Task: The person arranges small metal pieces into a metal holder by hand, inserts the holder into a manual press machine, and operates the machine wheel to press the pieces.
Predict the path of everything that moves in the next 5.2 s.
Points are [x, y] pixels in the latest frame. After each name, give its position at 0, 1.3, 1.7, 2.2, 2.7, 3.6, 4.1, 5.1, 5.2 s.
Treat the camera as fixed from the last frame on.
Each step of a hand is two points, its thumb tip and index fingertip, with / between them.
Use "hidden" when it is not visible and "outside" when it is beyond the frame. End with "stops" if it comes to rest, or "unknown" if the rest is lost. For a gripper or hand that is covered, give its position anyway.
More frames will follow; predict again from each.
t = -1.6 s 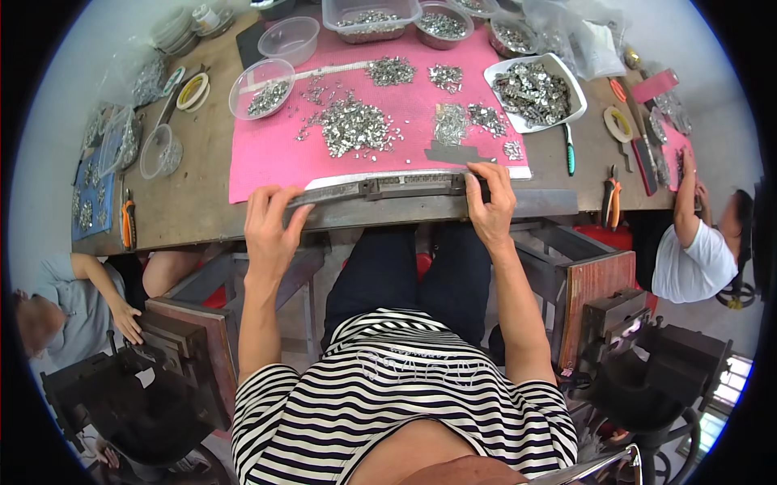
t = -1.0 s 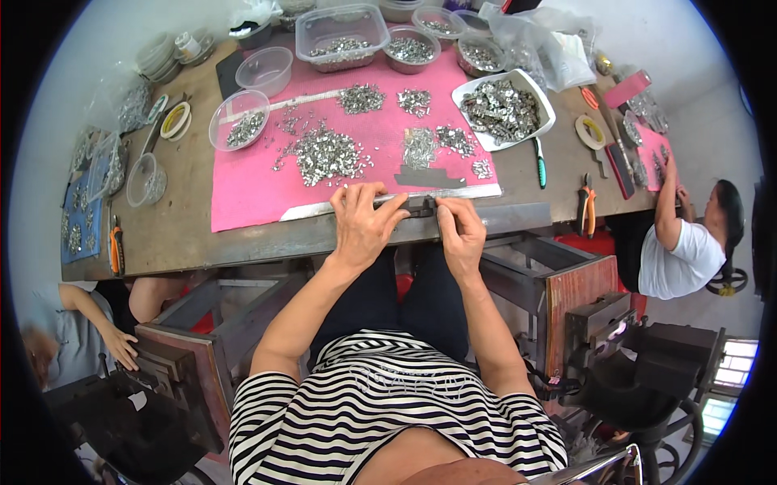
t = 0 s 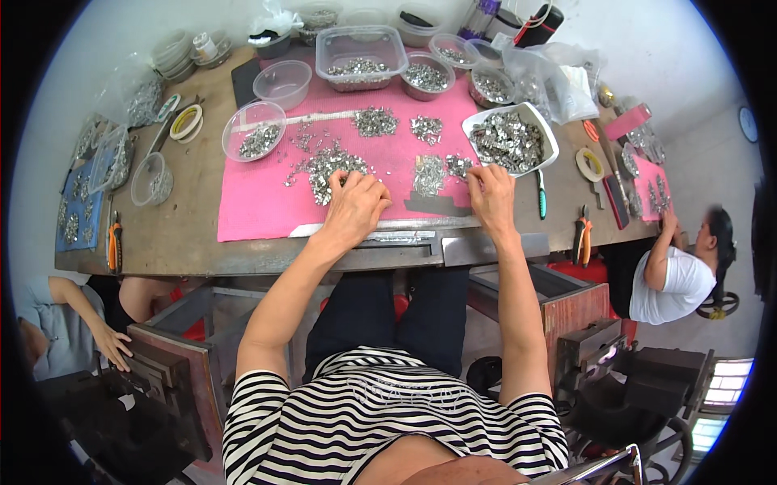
left hand: [387, 205]/[385, 201] [359, 211]/[358, 205] [370, 234]/[369, 229] [379, 242]/[379, 236] [386, 249]/[384, 234] [344, 206]/[343, 202] [346, 209]/[344, 205] [387, 239]/[387, 234] [388, 240]/[388, 234]
right hand: [468, 177]/[470, 174] [431, 236]/[433, 232] [429, 241]/[428, 235] [436, 208]/[433, 203] [407, 125]/[405, 120] [409, 128]/[410, 126] [404, 134]/[404, 128] [415, 168]/[419, 167] [424, 191]/[428, 191]

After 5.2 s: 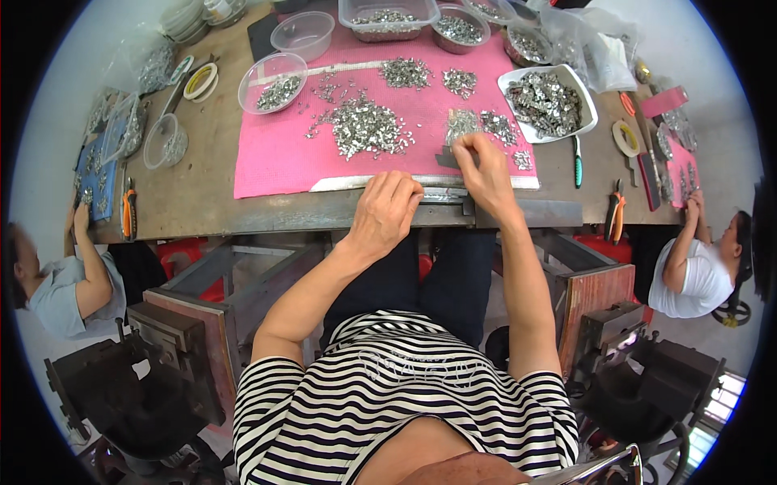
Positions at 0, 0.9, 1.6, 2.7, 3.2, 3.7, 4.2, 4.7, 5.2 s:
long hinged metal holder: [432, 196] [424, 197] [410, 194] [429, 196] [412, 194] stops
left hand: [415, 197]/[415, 192] [413, 202]/[413, 188] [379, 155]/[377, 150] [422, 195]/[420, 190] [386, 165]/[388, 158] [388, 148]/[386, 145] [372, 165]/[377, 160] [380, 163]/[382, 156] [405, 177]/[405, 174]
right hand: [456, 148]/[460, 148] [453, 199]/[453, 192] [405, 154]/[414, 150] [440, 195]/[443, 188] [438, 199]/[438, 192] [441, 194]/[439, 190] [439, 200]/[439, 195] [398, 150]/[403, 146] [420, 164]/[422, 161]

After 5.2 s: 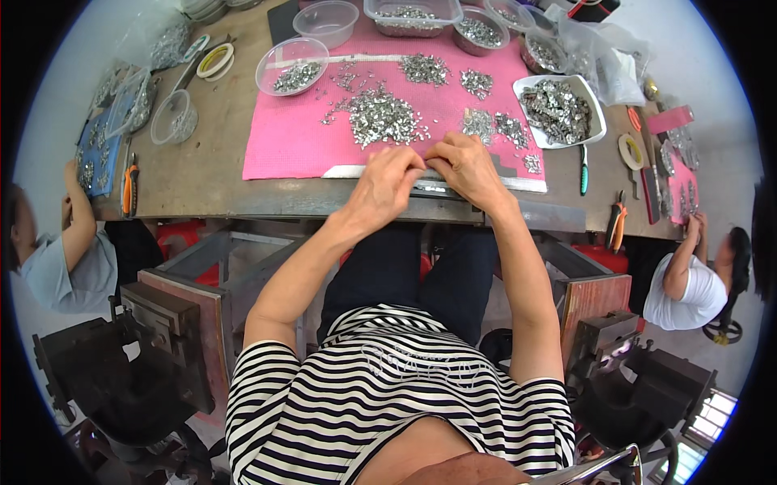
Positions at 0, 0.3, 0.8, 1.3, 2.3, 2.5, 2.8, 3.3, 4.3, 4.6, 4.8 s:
long hinged metal holder: [431, 190] [442, 192] [442, 193] [450, 194] [445, 192] [444, 192] [429, 190] [432, 190] [445, 193] [449, 193] [427, 189]
left hand: [418, 171]/[418, 168] [441, 188]/[442, 183] [439, 188]/[440, 181] [440, 189]/[441, 185] [440, 198]/[441, 191] [438, 198]/[442, 183] [402, 160]/[405, 150] [392, 139]/[396, 133] [448, 192]/[449, 187] [450, 199]/[456, 182] [405, 200]/[400, 157]
right hand: [433, 160]/[434, 157] [457, 167]/[458, 165] [455, 190]/[460, 187] [486, 160]/[487, 156] [470, 187]/[475, 185] [470, 188]/[473, 187] [465, 189]/[470, 188] [485, 184]/[485, 174] [483, 183]/[483, 174] [480, 185]/[483, 175] [469, 214]/[479, 175]

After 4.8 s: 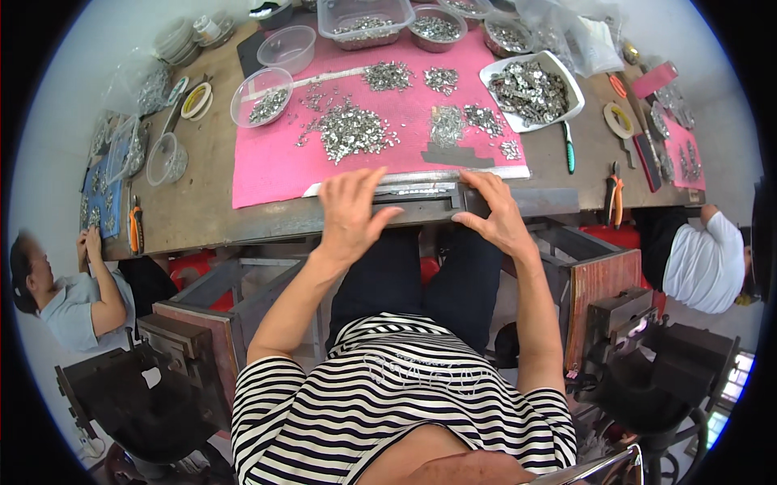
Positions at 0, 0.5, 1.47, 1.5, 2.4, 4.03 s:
long hinged metal holder: [415, 194] [564, 256] [620, 334] stops
left hand: [394, 208]/[381, 167] [530, 227]/[546, 214] [602, 348]/[629, 317] [594, 354]/[628, 321] [601, 353]/[634, 326] [615, 337]/[626, 327]
right hand: [459, 213]/[464, 173] [563, 298]/[588, 280] outside outside outside unknown

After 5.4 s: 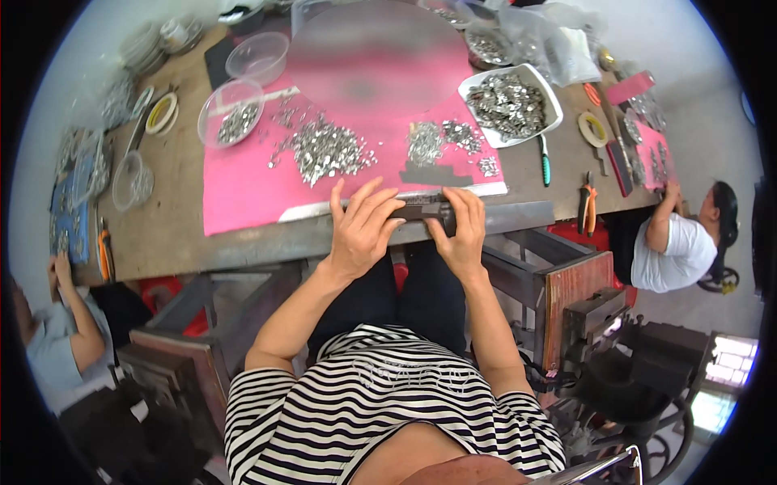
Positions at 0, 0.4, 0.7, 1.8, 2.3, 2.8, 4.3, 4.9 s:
long hinged metal holder: [415, 209] [386, 210] [397, 207] [418, 206] [414, 208] [391, 212] [379, 213] [378, 210]
left hand: [395, 220]/[395, 203] [326, 241]/[335, 233] [386, 223]/[374, 194] [419, 186]/[419, 177] [449, 147]/[449, 145] [411, 202]/[411, 197] [411, 197]/[408, 176] [354, 199]/[353, 183]
right hand: [429, 217]/[446, 190] [425, 216]/[442, 192] [433, 210]/[442, 191] [465, 164]/[470, 161] [457, 190]/[460, 186] [431, 202]/[433, 198] [438, 197]/[436, 192] [403, 166]/[400, 161]

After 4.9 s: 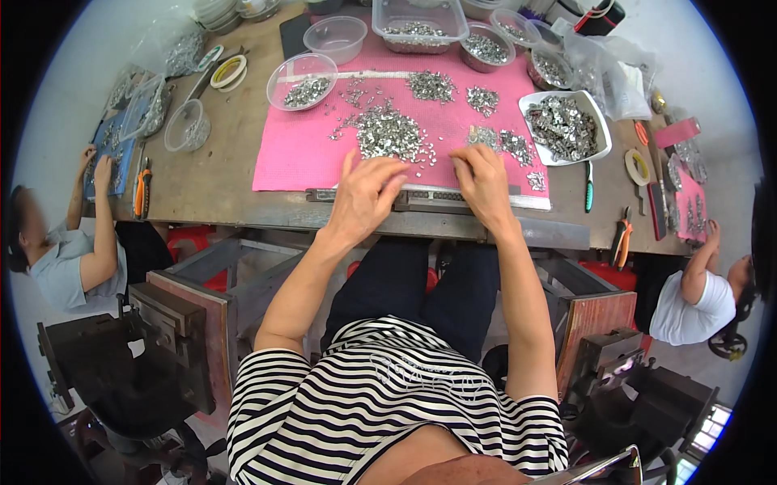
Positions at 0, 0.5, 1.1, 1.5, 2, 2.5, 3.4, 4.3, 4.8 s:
left hand: [405, 183]/[407, 168] [416, 168]/[414, 163] [408, 168]/[405, 165] [404, 168]/[403, 167] [413, 173]/[409, 169] [432, 199]/[431, 193] [420, 162]/[420, 158] [448, 202]/[449, 195] [448, 199]/[449, 195]
right hand: [456, 162]/[454, 157] [440, 154]/[441, 151] [449, 201]/[452, 194] [446, 188]/[448, 183] [437, 164]/[443, 164] [451, 200]/[455, 196] [444, 138]/[447, 135] [464, 202]/[467, 196] [437, 143]/[435, 139]

